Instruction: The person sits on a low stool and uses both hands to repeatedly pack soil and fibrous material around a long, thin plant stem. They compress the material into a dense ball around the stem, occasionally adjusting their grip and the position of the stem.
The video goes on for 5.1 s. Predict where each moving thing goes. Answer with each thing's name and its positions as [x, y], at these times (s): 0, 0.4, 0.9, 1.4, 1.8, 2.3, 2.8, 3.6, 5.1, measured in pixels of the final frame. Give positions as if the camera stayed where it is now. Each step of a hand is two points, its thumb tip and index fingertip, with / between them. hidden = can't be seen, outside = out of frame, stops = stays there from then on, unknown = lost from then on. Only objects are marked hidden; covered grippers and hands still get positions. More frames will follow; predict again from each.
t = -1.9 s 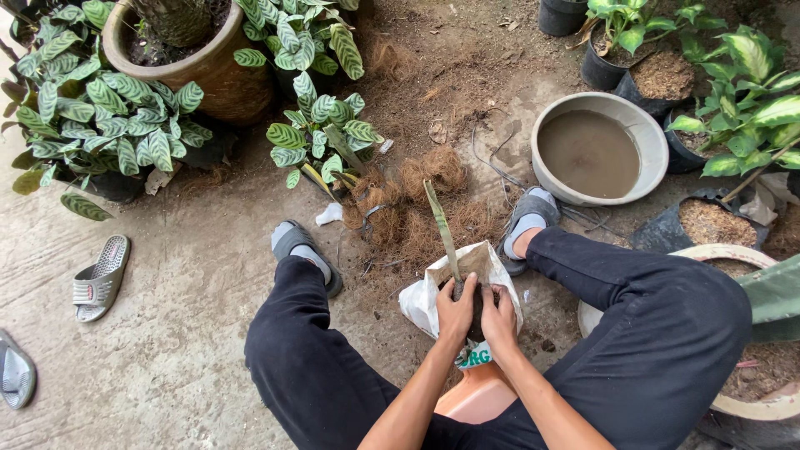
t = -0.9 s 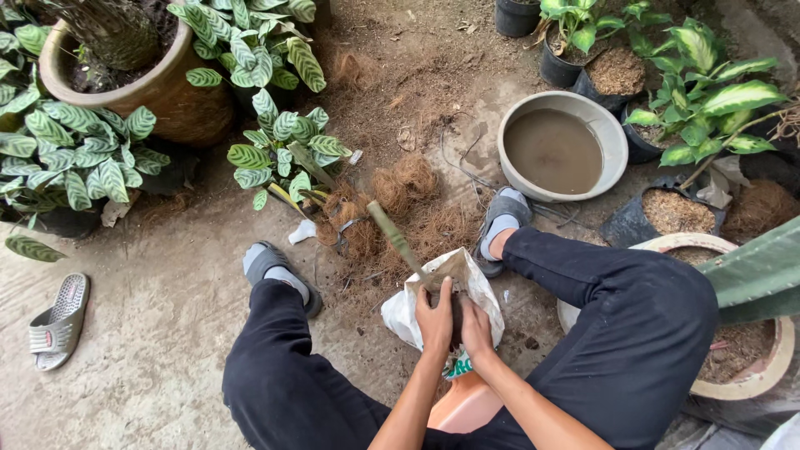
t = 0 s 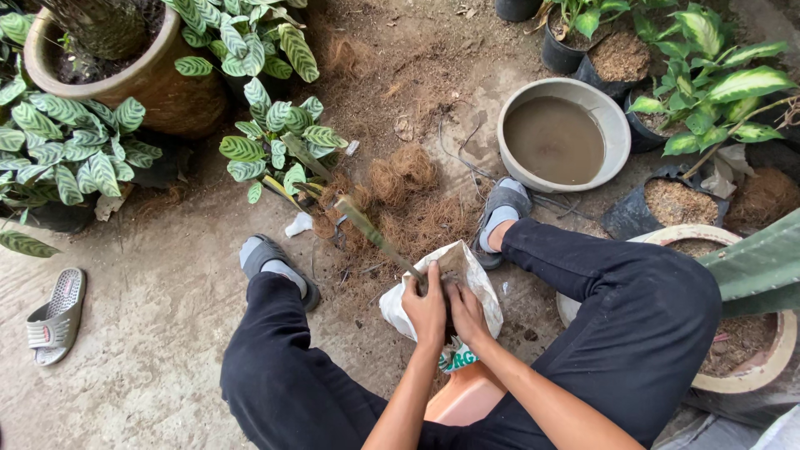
right hand: [453, 283]/[448, 281] [458, 284]/[448, 295] [453, 283]/[438, 294] [455, 275]/[433, 290] [457, 278]/[441, 292] [455, 270]/[443, 283] [458, 278]/[437, 283] [457, 267]/[428, 278] [453, 269]/[435, 275]

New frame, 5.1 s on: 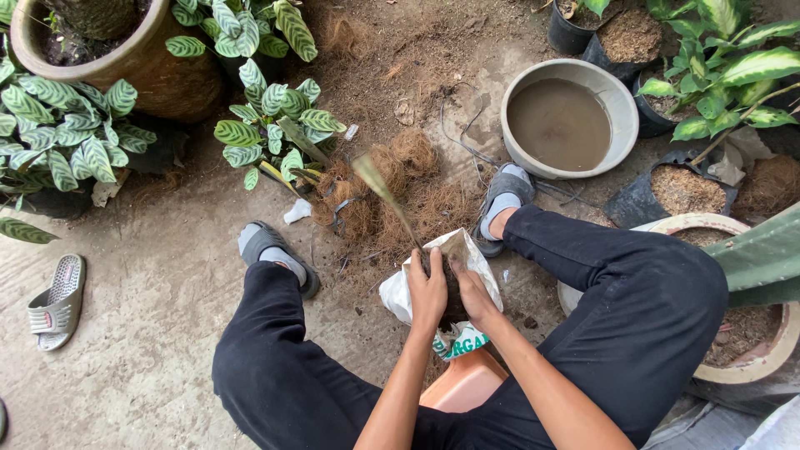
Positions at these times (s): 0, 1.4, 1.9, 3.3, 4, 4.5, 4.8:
left hand: [436, 253]/[429, 252] [433, 250]/[446, 267] [404, 235]/[445, 248] [426, 228]/[437, 252] [427, 234]/[432, 240] [429, 236]/[432, 241] [422, 240]/[431, 246]
right hand: [455, 258]/[437, 263] [459, 269]/[442, 281] [474, 250]/[436, 260] [463, 251]/[431, 255] [451, 249]/[432, 252] [454, 248]/[432, 261] [451, 256]/[421, 263]

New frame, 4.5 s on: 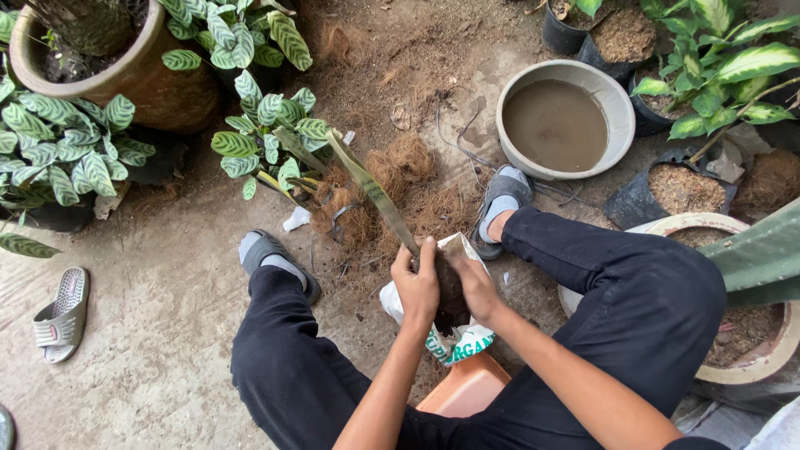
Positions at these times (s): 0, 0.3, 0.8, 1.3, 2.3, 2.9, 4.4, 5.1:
long green plant cutting with soil ball: [416, 255] [413, 257] [415, 261] [413, 251] [408, 262] [408, 264] [423, 252] [442, 240]
left hand: [428, 243]/[432, 248] [422, 247]/[431, 252] [426, 244]/[437, 262] [435, 242]/[431, 248] [420, 234]/[428, 248] [421, 237]/[426, 247] [375, 243]/[419, 239] [418, 273]/[420, 254]
right hand: [454, 254]/[433, 268] [451, 262]/[422, 270] [454, 259]/[430, 257] [446, 254]/[442, 271] [441, 259]/[419, 275] [439, 272]/[424, 283] [449, 265]/[429, 272] [466, 249]/[436, 264]

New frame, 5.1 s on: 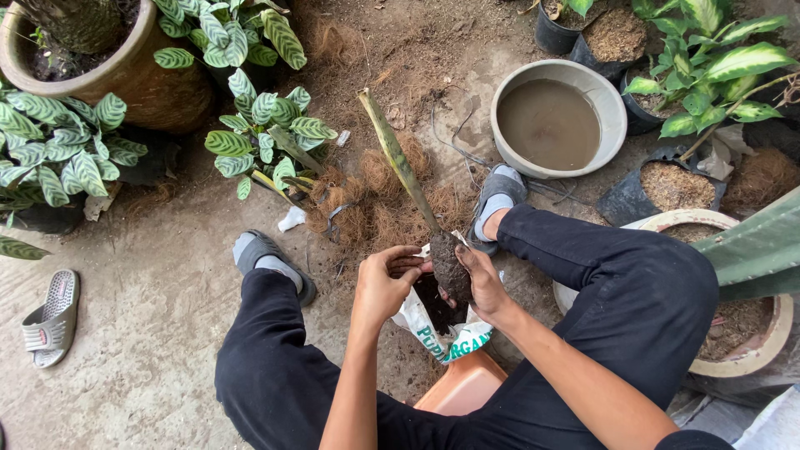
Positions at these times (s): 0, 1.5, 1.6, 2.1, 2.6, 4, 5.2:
long green plant cutting with soil ball: [440, 238] [445, 234] [446, 234] [447, 234] [440, 241] [434, 244] [413, 258]
left hand: [416, 270]/[419, 251] [430, 266]/[424, 263] [425, 266]/[420, 262] [428, 267]/[419, 256] [426, 267]/[413, 258] [408, 235]/[418, 232] [424, 249]/[433, 259]
right hand: [464, 247]/[434, 262] [468, 240]/[439, 260] [469, 241]/[441, 256] [469, 242]/[437, 260] [459, 252]/[437, 264] [459, 254]/[433, 266] [454, 260]/[418, 270]

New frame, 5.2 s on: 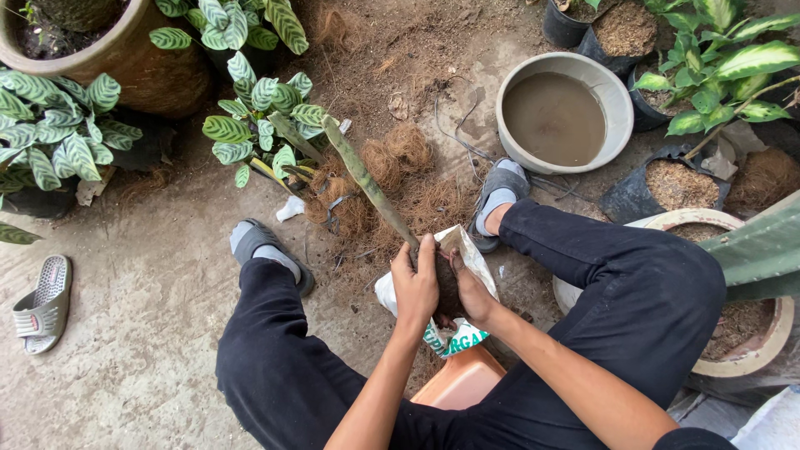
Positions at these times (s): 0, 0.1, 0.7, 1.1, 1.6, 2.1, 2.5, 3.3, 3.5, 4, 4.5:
long green plant cutting with soil ball: [416, 247] [416, 247] [427, 238] [435, 235] [417, 242] [423, 242] [413, 239] [415, 233] stops
left hand: [428, 239]/[437, 248] [429, 237]/[437, 245] [430, 237]/[442, 237] [435, 235]/[443, 236] [431, 235]/[439, 236] [454, 246]/[432, 240] [439, 236]/[429, 236] [440, 233]/[434, 232] stops
right hand: [458, 250]/[420, 260] [458, 251]/[421, 254] [463, 247]/[429, 249] [464, 237]/[427, 248] [457, 255]/[435, 278] [465, 244]/[441, 249] [433, 291]/[434, 273] [431, 299]/[433, 271] [435, 301]/[440, 275] [441, 296]/[448, 272] [441, 298]/[444, 274]

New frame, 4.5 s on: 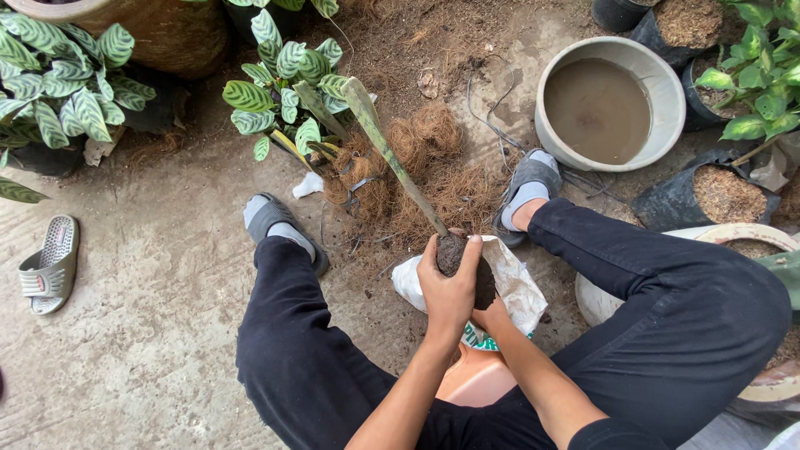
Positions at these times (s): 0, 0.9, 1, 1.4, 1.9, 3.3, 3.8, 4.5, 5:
long green plant cutting with soil ball: [446, 238] [443, 235] [441, 236] [447, 237] [448, 238] [472, 259] [465, 268] stops
left hand: [475, 240]/[468, 240] [472, 237]/[462, 234] [469, 236]/[462, 237] [475, 239]/[463, 236] [474, 243]/[469, 244] [486, 263]/[497, 252] [489, 269]/[491, 266] [493, 264]/[483, 266] [481, 255]/[480, 270]
right hand: [455, 297]/[460, 273] [464, 299]/[457, 282] [467, 299]/[459, 282] [470, 309]/[464, 300] [460, 303]/[466, 282] [501, 291]/[501, 264] [498, 295]/[497, 276] [503, 275]/[483, 277] [495, 275]/[477, 282]

